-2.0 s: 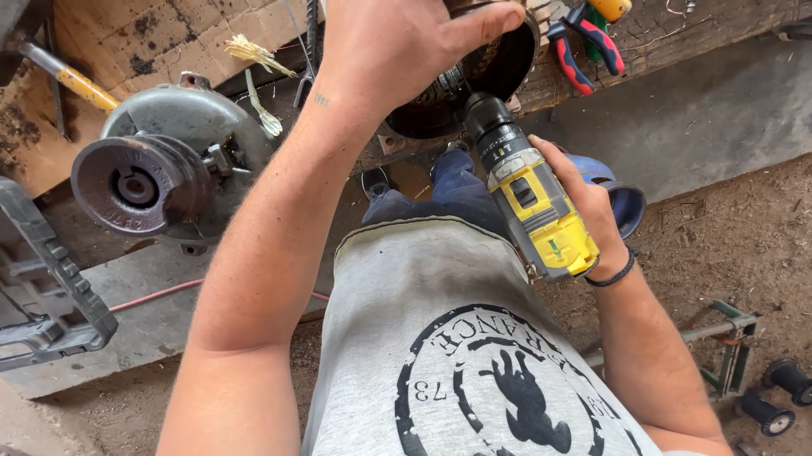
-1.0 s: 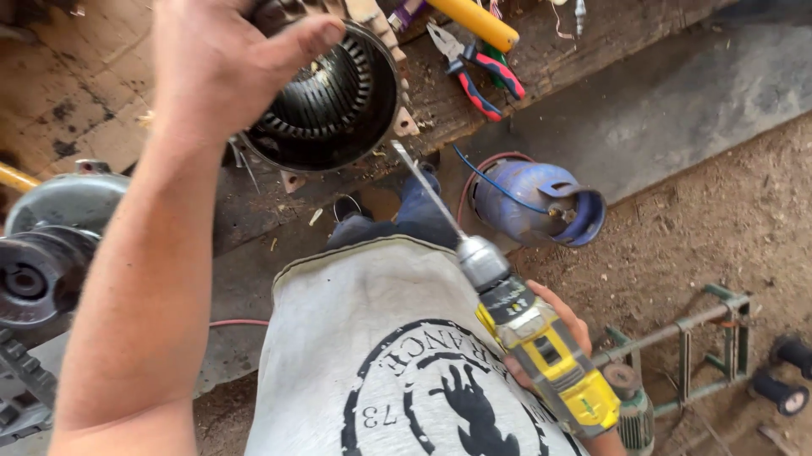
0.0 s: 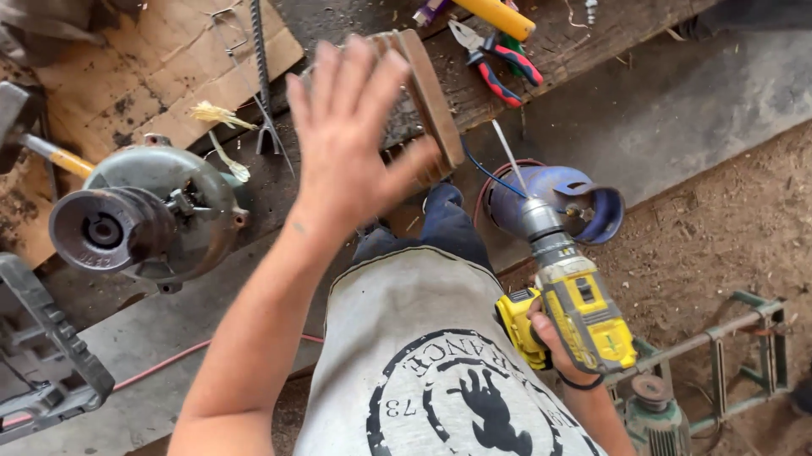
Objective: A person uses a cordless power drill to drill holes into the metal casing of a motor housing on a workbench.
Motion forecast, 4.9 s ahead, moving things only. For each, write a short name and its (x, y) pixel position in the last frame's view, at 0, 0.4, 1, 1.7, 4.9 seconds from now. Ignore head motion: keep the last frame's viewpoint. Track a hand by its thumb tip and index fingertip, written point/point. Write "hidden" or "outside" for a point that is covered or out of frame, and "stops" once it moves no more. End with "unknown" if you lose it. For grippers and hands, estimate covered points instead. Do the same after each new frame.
yellow cordless drill: (574, 301) (590, 272) (645, 225) (644, 230) (522, 197)
finned metal motor housing: (387, 111) (383, 120) (461, 109) (480, 118) (438, 142)
left hand: (433, 143)/(397, 59) (429, 75)/(391, 29) (499, 99)/(446, 15) (499, 173)/(534, 80) (432, 123)/(396, 117)
right hand: (536, 316)/(540, 301) (561, 294)/(561, 272) (625, 250)/(643, 192) (631, 251)/(628, 197) (520, 221)/(509, 178)

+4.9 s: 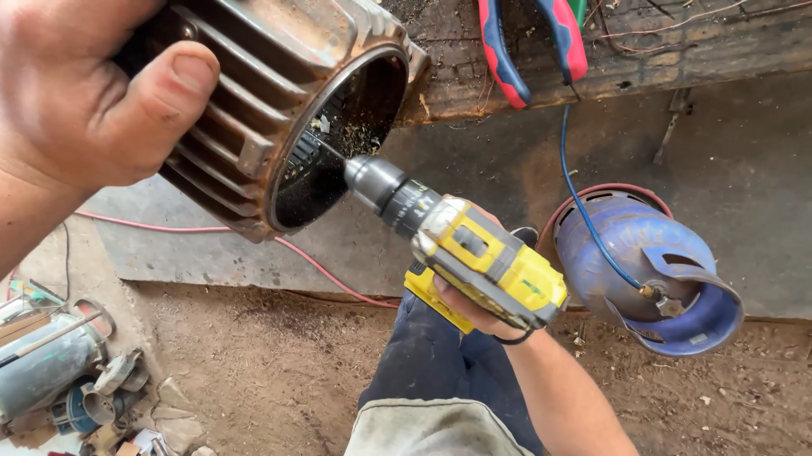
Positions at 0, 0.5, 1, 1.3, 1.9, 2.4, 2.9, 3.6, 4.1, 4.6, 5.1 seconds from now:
yellow cordless drill: (467, 251) (472, 250) (480, 258) (469, 250) (471, 252) (459, 246) (463, 248) (480, 273) (502, 306) (539, 317) (553, 312)
finned metal motor housing: (273, 104) (275, 106) (278, 108) (273, 105) (270, 104) (270, 107) (266, 110) (265, 110) (259, 108) stops
right hand: (443, 287)/(463, 212) (443, 275)/(470, 210) (447, 283)/(468, 214) (440, 280)/(458, 205) (442, 282)/(459, 209) (443, 275)/(447, 194) (437, 278)/(448, 202) (451, 298)/(467, 223) (466, 325)/(487, 250) (492, 340)/(515, 265) (515, 339)/(529, 266)

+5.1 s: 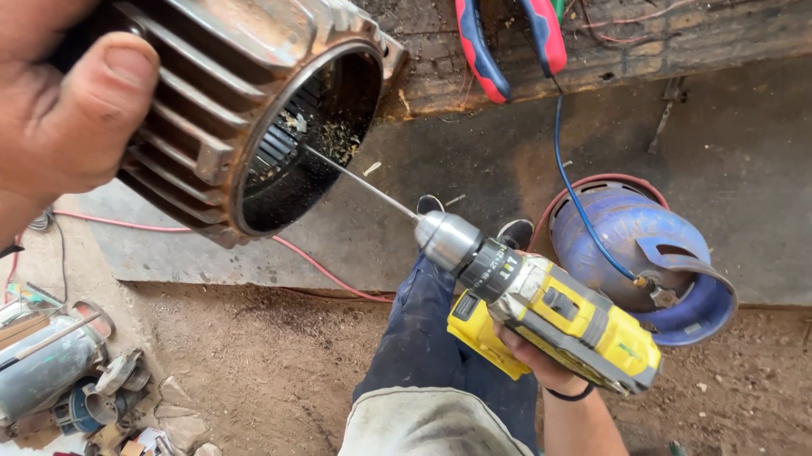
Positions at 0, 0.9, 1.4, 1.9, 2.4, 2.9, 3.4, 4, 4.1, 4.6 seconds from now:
yellow cordless drill: (546, 309) (473, 255) (436, 230) (464, 249) (490, 272) (505, 284) (533, 323) (508, 291) (497, 289) (443, 239)
left hand: (138, 47)/outside (152, 45)/(132, 49) (159, 38)/(132, 36) (140, 39)/outside (140, 31)/outside (137, 32)/outside (125, 51)/outside (126, 56)/outside (126, 56)/outside (113, 38)/outside
right hand: (508, 337)/(521, 263) (440, 282)/(463, 208) (410, 260)/(435, 187) (428, 273)/(446, 204) (448, 290)/(471, 217) (470, 307)/(480, 239) (531, 326)/(511, 267) (493, 303)/(475, 243) (466, 302)/(464, 237) (418, 272)/(419, 195)

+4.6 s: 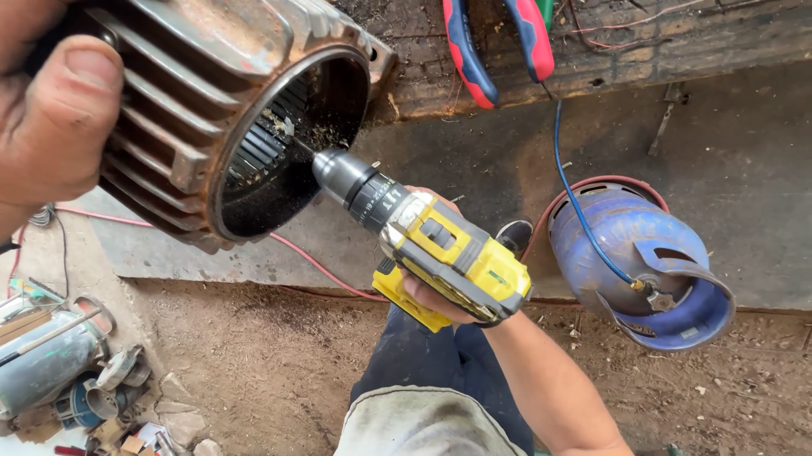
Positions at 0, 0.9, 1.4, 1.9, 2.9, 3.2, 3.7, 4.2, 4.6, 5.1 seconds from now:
yellow cordless drill: (434, 246) (472, 287) (457, 273) (438, 251) (447, 271) (459, 288) (447, 283) (456, 295) (442, 284) (435, 290)
finned metal motor housing: (213, 109) (214, 98) (222, 96) (220, 100) (212, 95) (215, 95) (218, 96) (211, 91) stops
left hand: (100, 51)/outside (104, 81)/(158, 4) (81, 62)/outside (103, 74)/(162, 3) (94, 80)/outside (94, 83)/outside (100, 74)/(160, 1) (94, 71)/(159, 3) (92, 66)/outside (91, 61)/(159, 4)
right hand: (409, 278)/(411, 202) (434, 299)/(453, 228) (429, 296)/(440, 226) (409, 285)/(411, 212) (421, 310)/(421, 227) (440, 300)/(424, 241) (417, 321)/(412, 260) (411, 311)/(421, 235) (409, 320)/(415, 256) (402, 316)/(397, 275)

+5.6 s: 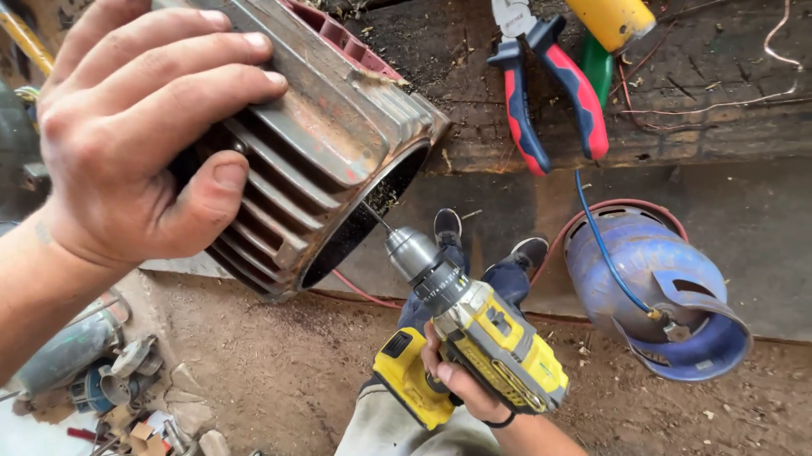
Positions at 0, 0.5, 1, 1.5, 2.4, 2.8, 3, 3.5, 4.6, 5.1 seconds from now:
yellow cordless drill: (480, 339) (474, 323) (503, 364) (511, 374) (522, 382) (496, 348) (484, 336) (484, 368) (524, 382) (530, 392)
finned metal motor housing: (302, 155) (311, 174) (309, 176) (307, 176) (291, 165) (293, 163) (291, 163) (294, 157) (302, 167) (300, 169)
left hand: (232, 154)/(274, 86) (239, 146)/(272, 79) (234, 157)/(266, 85) (241, 153)/(275, 88) (203, 142)/(244, 67) (209, 142)/(246, 65) (203, 136)/(243, 59) (203, 143)/(240, 60) (228, 143)/(264, 79) (226, 142)/(263, 79)
right hand: (441, 365)/(436, 326) (435, 355)/(437, 306) (466, 395)/(457, 353) (471, 403)/(461, 376) (481, 416)/(475, 382) (458, 384)/(453, 336) (452, 375)/(446, 322) (468, 398)/(448, 375) (492, 409)/(478, 363) (492, 414)/(505, 336)

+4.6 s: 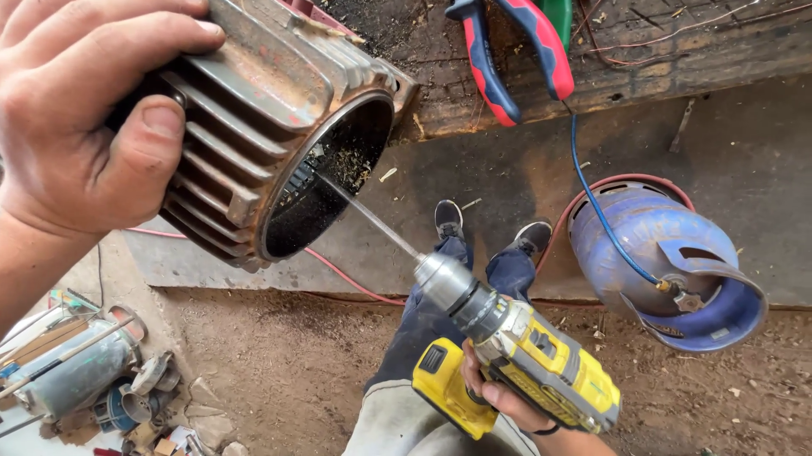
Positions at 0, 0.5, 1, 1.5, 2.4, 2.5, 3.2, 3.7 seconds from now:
yellow cordless drill: (525, 357) (526, 358) (515, 351) (523, 311) (473, 281) (464, 275) (478, 281) (494, 298)
left hand: (173, 98)/(215, 42) (170, 98)/(213, 42) (173, 98)/(216, 42) (176, 91)/(219, 35) (171, 85)/(212, 29) (164, 86)/(203, 24) (167, 82)/(212, 31) (165, 83)/(207, 31)
right hand: (494, 385)/(479, 342) (487, 384)/(497, 305) (509, 318)/(492, 300) (486, 349)/(478, 323) (445, 302)/(480, 243) (438, 298)/(469, 235) (447, 302)/(474, 237) (463, 315)/(479, 249)

